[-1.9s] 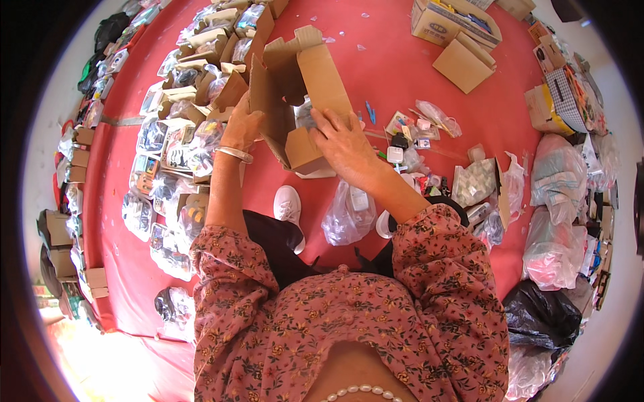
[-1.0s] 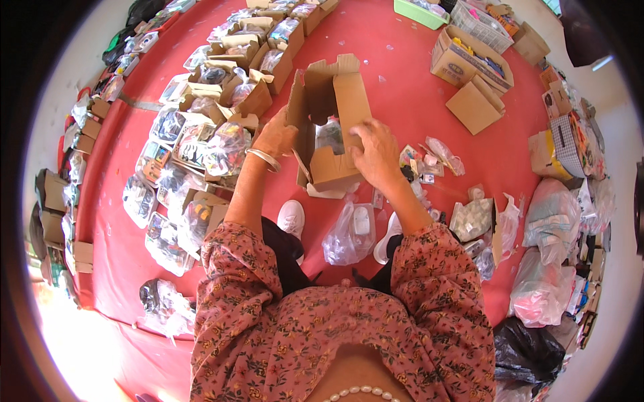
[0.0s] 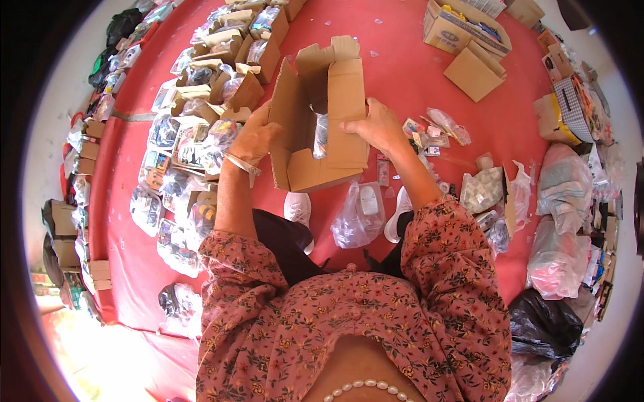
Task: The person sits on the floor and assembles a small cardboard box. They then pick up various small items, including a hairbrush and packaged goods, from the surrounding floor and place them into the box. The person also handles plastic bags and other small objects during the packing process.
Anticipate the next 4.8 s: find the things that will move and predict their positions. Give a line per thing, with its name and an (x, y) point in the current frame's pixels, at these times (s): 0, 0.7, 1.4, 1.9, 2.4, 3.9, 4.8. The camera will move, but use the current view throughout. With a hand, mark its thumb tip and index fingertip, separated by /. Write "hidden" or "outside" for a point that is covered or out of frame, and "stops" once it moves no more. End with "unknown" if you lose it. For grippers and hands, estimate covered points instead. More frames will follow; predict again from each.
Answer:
small brown cardboard box: (318, 117) (324, 114) (321, 120) (318, 116) (314, 122) (309, 123) (306, 132)
left hand: (284, 126)/(295, 99) (292, 122)/(301, 100) (272, 121)/(270, 92) (263, 107)/(261, 63) (319, 96)/(320, 89) (301, 94)/(286, 70) (297, 85)/(292, 75)
right hand: (348, 127)/(361, 111) (336, 103)/(368, 59) (330, 94)/(359, 50) (322, 102)/(355, 53) (317, 101)/(353, 54) (316, 108)/(346, 60) (310, 107)/(331, 70)

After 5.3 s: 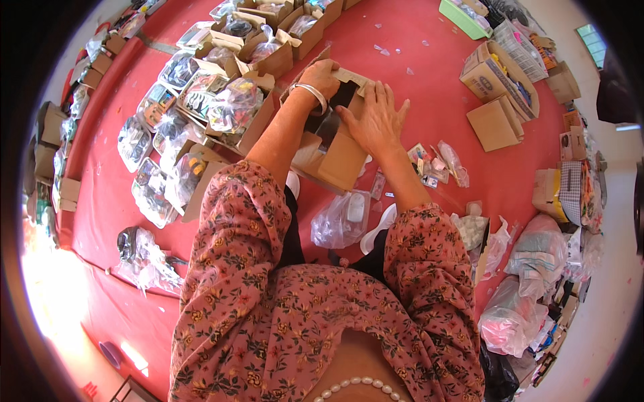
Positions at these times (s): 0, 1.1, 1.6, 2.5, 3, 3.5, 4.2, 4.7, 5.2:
small brown cardboard box: (331, 127) (327, 138) (330, 136) (332, 139) (335, 143) (335, 145) stops
left hand: (336, 80)/(335, 66) (337, 87)/(339, 65) (333, 98)/(346, 77) (317, 87)/(323, 69) (318, 95)/(334, 83) (333, 104)/(343, 96) (344, 108)/(351, 98) (338, 108)/(361, 93) (335, 108)/(362, 89)
right hand: (343, 109)/(376, 82) (353, 104)/(363, 88) (357, 106)/(366, 89) (363, 100)/(370, 95) (371, 93)/(374, 99) (364, 97)/(370, 102) (361, 114)/(379, 93) (379, 104)/(383, 94) (373, 107)/(372, 94)

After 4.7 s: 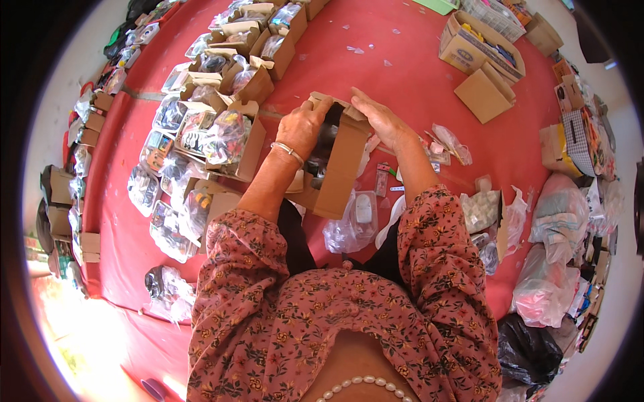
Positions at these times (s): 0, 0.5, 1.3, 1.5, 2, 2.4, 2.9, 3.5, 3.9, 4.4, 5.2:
left hand: (313, 120)/(330, 99) (310, 120)/(330, 95) (292, 104)/(295, 94) (295, 107)/(303, 91) (300, 109)/(312, 92) (317, 131)/(333, 105) (328, 128)/(340, 104) (328, 123)/(333, 98) (326, 124)/(330, 98) (321, 126)/(325, 98) (322, 111)/(320, 97)
right hand: (349, 106)/(355, 94) (345, 110)/(344, 97) (341, 116)/(331, 101) (346, 116)/(336, 106) (334, 122)/(335, 111) (361, 117)/(362, 101) (366, 124)/(366, 112) (363, 159)/(378, 154) (346, 203)/(352, 189) (348, 202)/(361, 195) (347, 191)/(362, 173)

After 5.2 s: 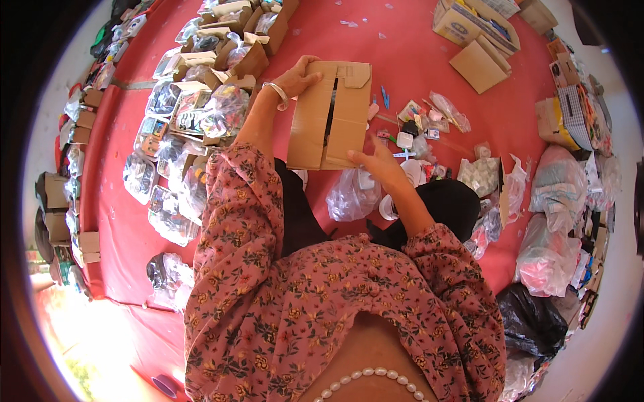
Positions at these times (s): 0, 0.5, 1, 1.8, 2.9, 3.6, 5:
left hand: (321, 74)/(318, 63) (320, 70)/(315, 59) (319, 67)/(313, 59) (312, 161)/(289, 118) (327, 152)/(303, 109) (304, 154)/(304, 123) (294, 153)/(301, 122)
right hand: (351, 148)/(365, 132) (322, 125)/(331, 107) (322, 92)/(337, 58) (318, 80)/(334, 51) (331, 72)/(338, 51) (336, 80)/(341, 57) (322, 158)/(324, 148)

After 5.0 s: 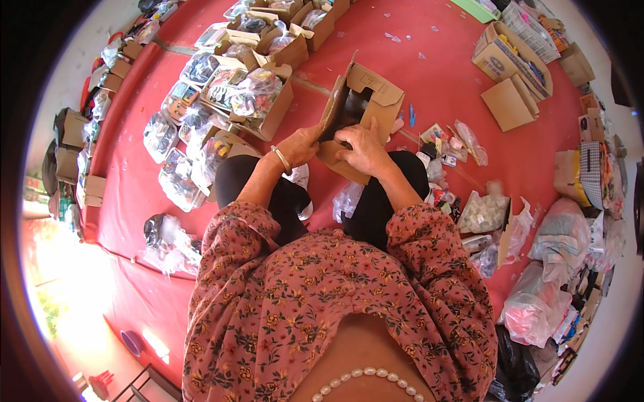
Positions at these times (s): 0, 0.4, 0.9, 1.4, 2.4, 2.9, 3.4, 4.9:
left hand: (314, 145)/(328, 118) (313, 146)/(323, 115) (312, 147)/(328, 112) (319, 151)/(329, 123) (332, 170)/(331, 137) (335, 170)/(327, 149) (335, 171)/(329, 148) (333, 157)/(326, 150)
right hand: (339, 156)/(343, 147) (334, 137)/(340, 144) (333, 129)/(342, 145) (329, 127)/(338, 142) (349, 109)/(337, 138) (322, 108)/(336, 132) (332, 114)/(343, 118) (347, 114)/(361, 118)

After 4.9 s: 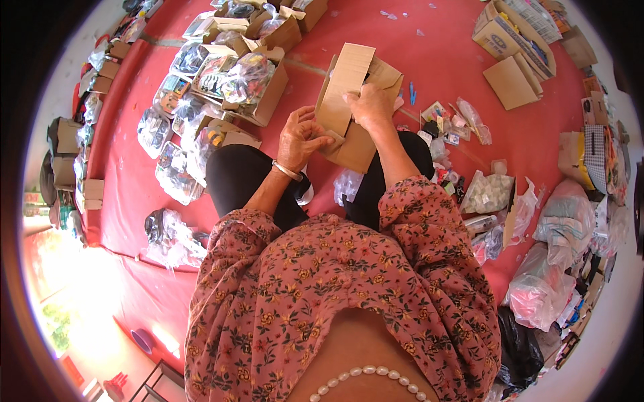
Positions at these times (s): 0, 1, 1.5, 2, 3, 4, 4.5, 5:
small brown cardboard box: (356, 107) (358, 107) (358, 110) (354, 106) (361, 99) (366, 102) (372, 95) (375, 77)
left hand: (330, 140)/(323, 132) (328, 137)/(318, 135) (330, 144)/(322, 140) (322, 139)/(313, 139) (324, 127)/(316, 129) (340, 120)/(328, 96) (349, 116)/(338, 82) (352, 103)/(337, 60)
right hand: (343, 94)/(359, 98) (348, 95)/(363, 96) (346, 116)/(355, 109) (340, 117)/(348, 112) (346, 92)/(348, 77) (394, 59)/(404, 62) (411, 58)/(407, 61) (426, 43)/(409, 49)

